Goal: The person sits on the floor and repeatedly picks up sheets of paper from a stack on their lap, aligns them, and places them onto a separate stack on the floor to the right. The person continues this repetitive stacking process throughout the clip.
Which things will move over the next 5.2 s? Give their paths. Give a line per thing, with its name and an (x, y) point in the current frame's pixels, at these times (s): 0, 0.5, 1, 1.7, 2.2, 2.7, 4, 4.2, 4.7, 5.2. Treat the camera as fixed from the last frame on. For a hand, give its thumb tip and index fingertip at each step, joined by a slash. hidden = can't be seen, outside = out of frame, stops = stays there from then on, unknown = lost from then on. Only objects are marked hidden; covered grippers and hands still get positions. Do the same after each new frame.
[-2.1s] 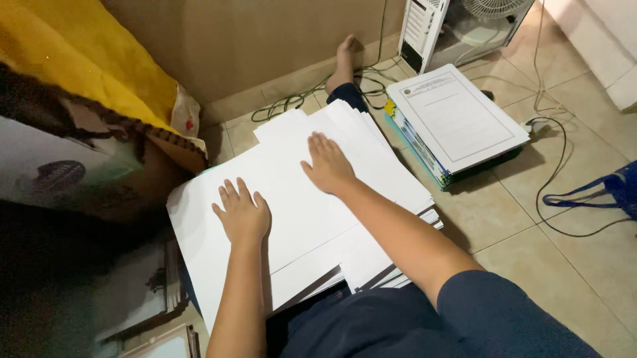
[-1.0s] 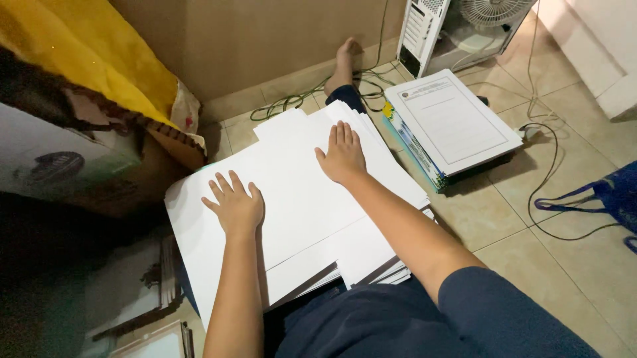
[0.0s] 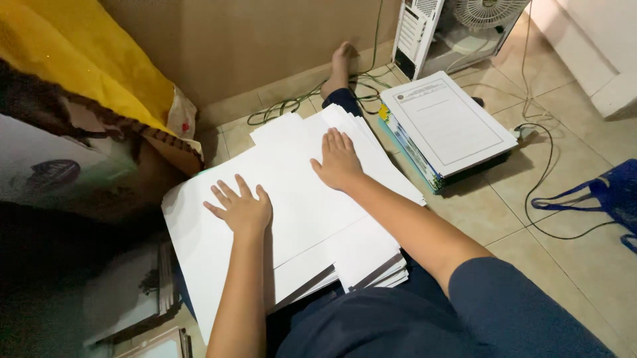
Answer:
left hand: (258, 189)/(232, 177) (251, 202)/(228, 187) (269, 187)/(254, 171) (269, 189)/(258, 173) (267, 189)/(251, 172) (250, 194)/(228, 181) (245, 199)/(225, 185) (248, 199)/(227, 186) (251, 203)/(235, 186) (253, 237)/(227, 217)
right hand: (313, 160)/(328, 133) (314, 160)/(319, 135) (274, 187)/(271, 163) (273, 186)/(271, 163) (279, 182)/(271, 162) (308, 156)/(322, 130) (309, 159)/(316, 136) (311, 159)/(321, 134) (304, 163)/(310, 139) (349, 194)/(353, 164)

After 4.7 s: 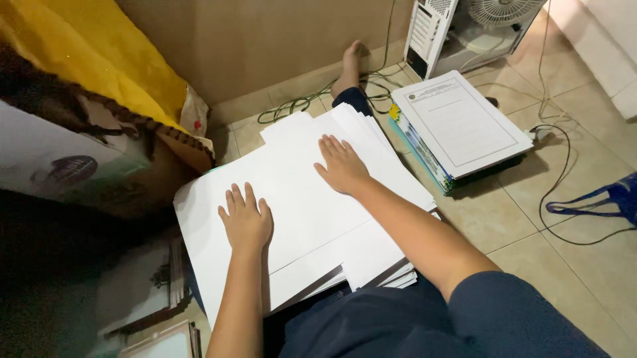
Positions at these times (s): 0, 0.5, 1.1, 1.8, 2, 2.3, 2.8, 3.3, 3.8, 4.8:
left hand: (262, 203)/(247, 186) (264, 236)/(239, 216) (278, 189)/(263, 172) (277, 194)/(263, 176) (273, 197)/(259, 179) (253, 218)/(232, 202) (270, 191)/(252, 178) (270, 191)/(260, 173) (258, 212)/(240, 196) (245, 205)/(226, 190)
right hand: (316, 164)/(322, 139) (361, 195)/(365, 165) (283, 184)/(287, 157) (283, 192)/(280, 166) (281, 189)/(277, 165) (324, 158)/(333, 134) (276, 190)/(277, 164) (292, 172)/(303, 146) (331, 157)/(342, 133) (312, 160)/(330, 136)

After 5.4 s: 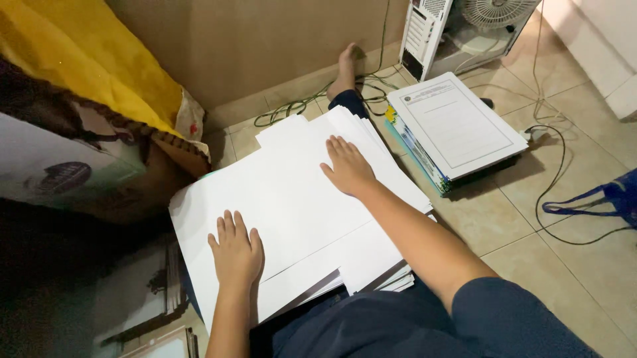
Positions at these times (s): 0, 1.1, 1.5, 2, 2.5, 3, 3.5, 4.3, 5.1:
white folder with printed cover: (292, 199) (291, 198) (291, 199) (289, 201) (289, 200) (287, 198) (285, 203) (226, 153) (387, 115)
left hand: (253, 231)/(234, 214) (271, 194)/(257, 176) (248, 203)/(232, 187) (235, 205)/(216, 191) (234, 205)/(215, 191) (233, 205)/(214, 190) (236, 207)/(217, 193) (265, 229)/(281, 237) (364, 352)/(353, 314)
right hand: (321, 164)/(327, 140) (285, 184)/(287, 158) (310, 162)/(314, 140) (323, 162)/(336, 135) (339, 181)/(350, 154) (362, 198)/(372, 179) (380, 187)/(373, 184) (354, 220)/(340, 221) (447, 168)/(452, 150)

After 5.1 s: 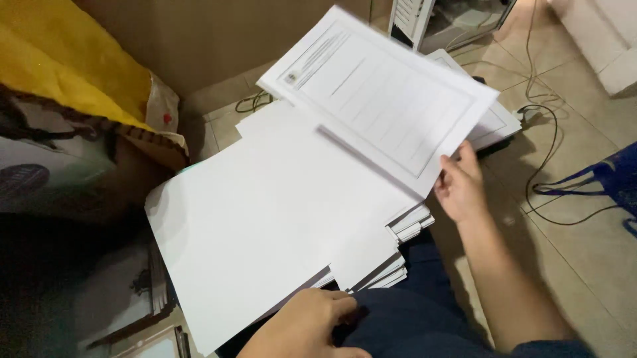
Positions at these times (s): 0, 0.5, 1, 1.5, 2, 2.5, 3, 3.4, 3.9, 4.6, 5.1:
white folder with printed cover: (378, 99) (462, 74) (446, 105) stops
white unfolded folder sheet with flaps: (279, 209) (279, 209) (279, 209) (220, 241) (211, 241) (252, 234) (305, 215) (300, 213) (286, 211) (296, 211) (301, 209)
stack of white die-cut folder sheets: (304, 221) (304, 221) (304, 221) (304, 221) (261, 235) (280, 234) (316, 217) (312, 214) stops
left hand: outside/(349, 318) (343, 269)/(333, 270) (313, 241)/(309, 238) (337, 266)/(322, 229) (347, 295)/(345, 235) (351, 294)/(339, 242) (342, 292)/(334, 242) (349, 274)/(345, 227) (334, 241)/(327, 238) (343, 252)/(333, 223) (323, 239)/(317, 208)
right hand: (442, 156)/(447, 137) (483, 128)/(500, 113) (471, 148)/(470, 149) (368, 199)/(372, 185) (370, 172)/(386, 152) (374, 170)/(373, 164) (390, 178)/(389, 174) (386, 163)/(386, 161) (390, 168)/(391, 165) (361, 209)/(371, 175) (327, 230)/(323, 195)

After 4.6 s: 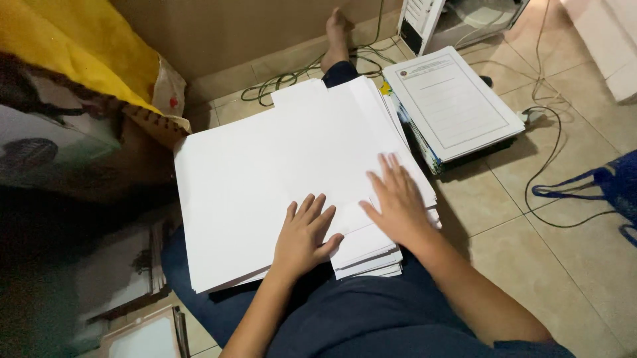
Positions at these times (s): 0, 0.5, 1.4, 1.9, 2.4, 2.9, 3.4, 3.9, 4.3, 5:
white unfolded folder sheet with flaps: (299, 182) (297, 181) (297, 183) (295, 183) (297, 182) (296, 181) (297, 182) (300, 185) (296, 176) (240, 200)
left hand: (341, 239)/(333, 211) (322, 225)/(318, 195) (326, 226)/(318, 192) (327, 229)/(315, 197) (328, 230)/(313, 197) (330, 232)/(312, 196) (324, 227)/(322, 200) (347, 245)/(349, 219) (322, 231)/(335, 202) (323, 236)/(326, 204)
right hand: (361, 199)/(373, 166) (326, 217)/(324, 183) (323, 215)/(320, 184) (321, 216)/(318, 184) (327, 209)/(329, 177) (328, 208)/(331, 176) (330, 208)/(335, 177) (370, 188)/(374, 167) (419, 175)/(418, 159) (343, 205)/(337, 181)

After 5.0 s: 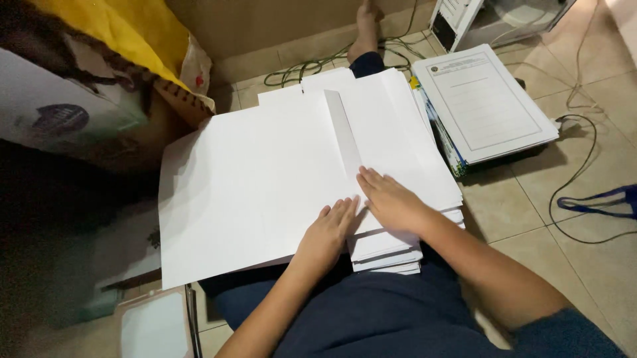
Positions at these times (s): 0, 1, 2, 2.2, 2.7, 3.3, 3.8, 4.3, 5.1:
left hand: (344, 229)/(349, 197) (345, 237)/(360, 213) (348, 236)/(360, 212) (350, 239)/(362, 213) (354, 238)/(359, 203) stops
right hand: (365, 200)/(361, 175) (338, 141)/(340, 115) (348, 169)/(350, 139) (340, 144)/(342, 117) (344, 163)/(347, 134) (330, 121)/(333, 95) (337, 138)/(339, 112) (341, 160)/(344, 132) (344, 163)/(347, 136)

